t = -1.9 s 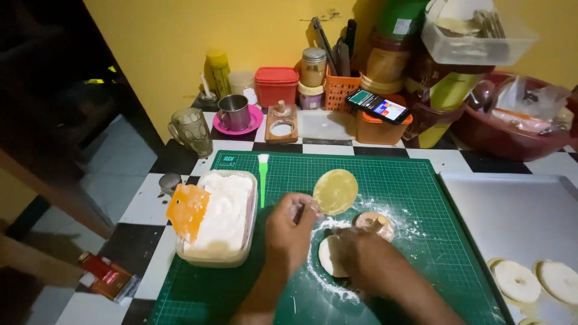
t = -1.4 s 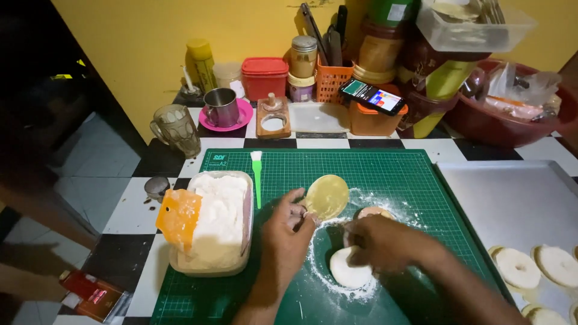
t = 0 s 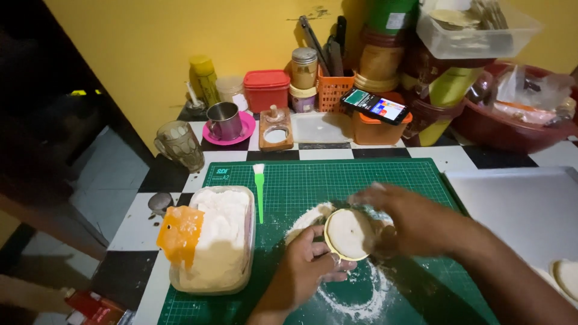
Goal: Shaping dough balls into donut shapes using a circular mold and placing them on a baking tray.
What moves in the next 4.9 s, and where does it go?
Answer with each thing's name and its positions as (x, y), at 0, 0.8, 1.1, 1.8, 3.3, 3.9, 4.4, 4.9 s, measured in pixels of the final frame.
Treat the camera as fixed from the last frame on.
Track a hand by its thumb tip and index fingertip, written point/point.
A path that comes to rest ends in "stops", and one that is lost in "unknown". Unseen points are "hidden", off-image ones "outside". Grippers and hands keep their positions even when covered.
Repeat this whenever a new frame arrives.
round yellow donut liner: (347, 237) (365, 237) (455, 230) (492, 230) (515, 254) hidden hidden hidden
pale raw dough donut: (350, 233) (365, 233) (456, 224) (494, 224) (512, 241) hidden hidden hidden
orange dough scraper: (181, 234) (181, 234) (181, 234) (181, 234) (181, 234) (187, 217) (202, 212) (191, 222)
purple dough scraper: (248, 231) (248, 231) (248, 231) (248, 231) (248, 231) (248, 231) (236, 226) (249, 235)
left hand: (344, 254)/(334, 228) (365, 256)/(347, 232) (372, 276)/(375, 268) (451, 264)/(462, 245) (335, 222)/(332, 205) (197, 223)/(177, 204) (180, 228)/(175, 224) (176, 240)/(159, 230)
right hand: (380, 251)/(351, 199) (390, 225)/(376, 225) (483, 212)/(468, 212) (519, 196)/(503, 199) (355, 235)/(329, 234) (279, 225)/(286, 224) (230, 223)/(242, 226) (247, 225)/(270, 234)

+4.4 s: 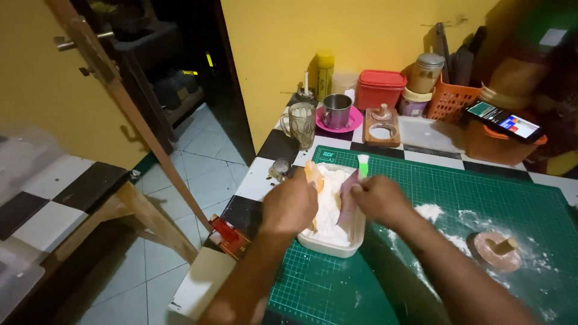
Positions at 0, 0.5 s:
orange dough scraper: (313, 182) (302, 189)
purple dough scraper: (349, 200) (358, 210)
left hand: (312, 186)/(302, 184) (307, 195)/(286, 186)
right hand: (348, 193)/(352, 201) (362, 200)/(376, 215)

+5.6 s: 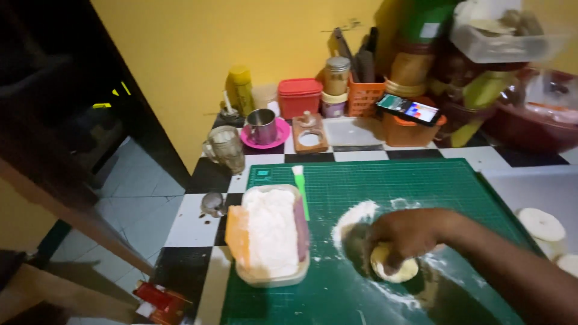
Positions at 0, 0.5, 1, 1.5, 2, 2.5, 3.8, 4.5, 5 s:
yellowish round dough piece: (394, 263) (455, 268) (435, 277) stops
round wooden dough press with handle: hidden (439, 232) (428, 230) (396, 259) (394, 264) (393, 266) (395, 269) (420, 251) (400, 270)
right hand: (390, 269)/(368, 261) (389, 273)/(389, 227) (428, 226)/(432, 209) (398, 265)/(390, 254) (393, 288)/(391, 253) (393, 279)/(395, 261) (388, 267)/(389, 263) (420, 255)/(406, 250) (396, 283)/(392, 261)

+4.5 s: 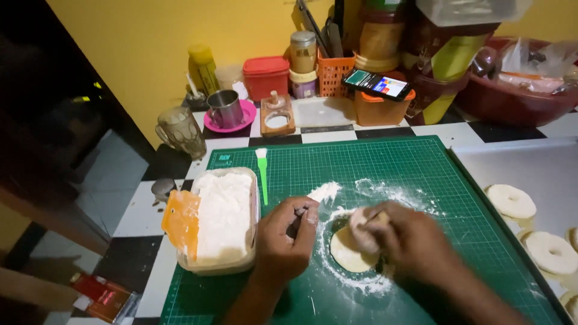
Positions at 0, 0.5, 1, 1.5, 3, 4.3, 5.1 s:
yellowish round dough piece: (353, 250) (353, 250) (353, 250) (353, 231) (343, 233) (348, 234) (347, 246)
round wooden dough press with handle: (368, 227) (352, 249) (392, 208) (395, 200) stops
right hand: (375, 232)/(361, 228) (354, 263)/(351, 241) (395, 204)/(397, 198) (374, 258)/(354, 244) (357, 276)/(350, 256) (365, 274)/(353, 256) (367, 274)/(354, 253)

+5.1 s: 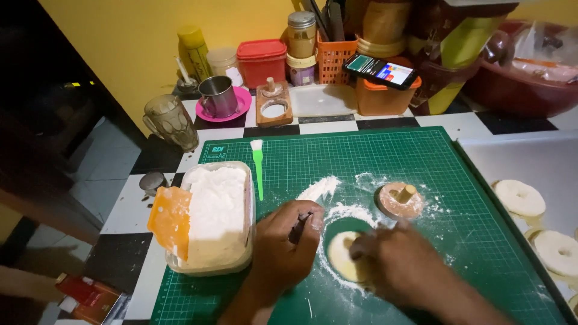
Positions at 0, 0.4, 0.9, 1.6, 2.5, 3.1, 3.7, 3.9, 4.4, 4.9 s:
yellowish round dough piece: (349, 255) (347, 249) (355, 250) (351, 249) (353, 245) (350, 251) (347, 246) (347, 242) (347, 247) (350, 241)
right hand: (367, 272)/(354, 251) (363, 262)/(354, 249) (370, 267)/(354, 247) (356, 243)/(352, 227) (373, 255)/(362, 235) (361, 267)/(352, 247) (369, 271)/(352, 248) (371, 272)/(349, 244) (341, 271)/(343, 218) (350, 269)/(341, 209)

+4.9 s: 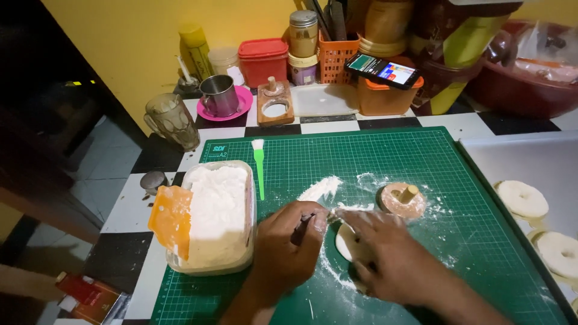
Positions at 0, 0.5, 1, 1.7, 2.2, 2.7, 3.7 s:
round wooden dough press with handle: (403, 200) (403, 200) (384, 208) (356, 242) (375, 220) (372, 220) (394, 207)
right hand: (352, 270)/(343, 209) (340, 267)/(338, 207) (387, 208)/(387, 197) (356, 245)/(354, 236) (384, 223)/(373, 218) (378, 219)/(370, 215) (388, 247)/(371, 217)

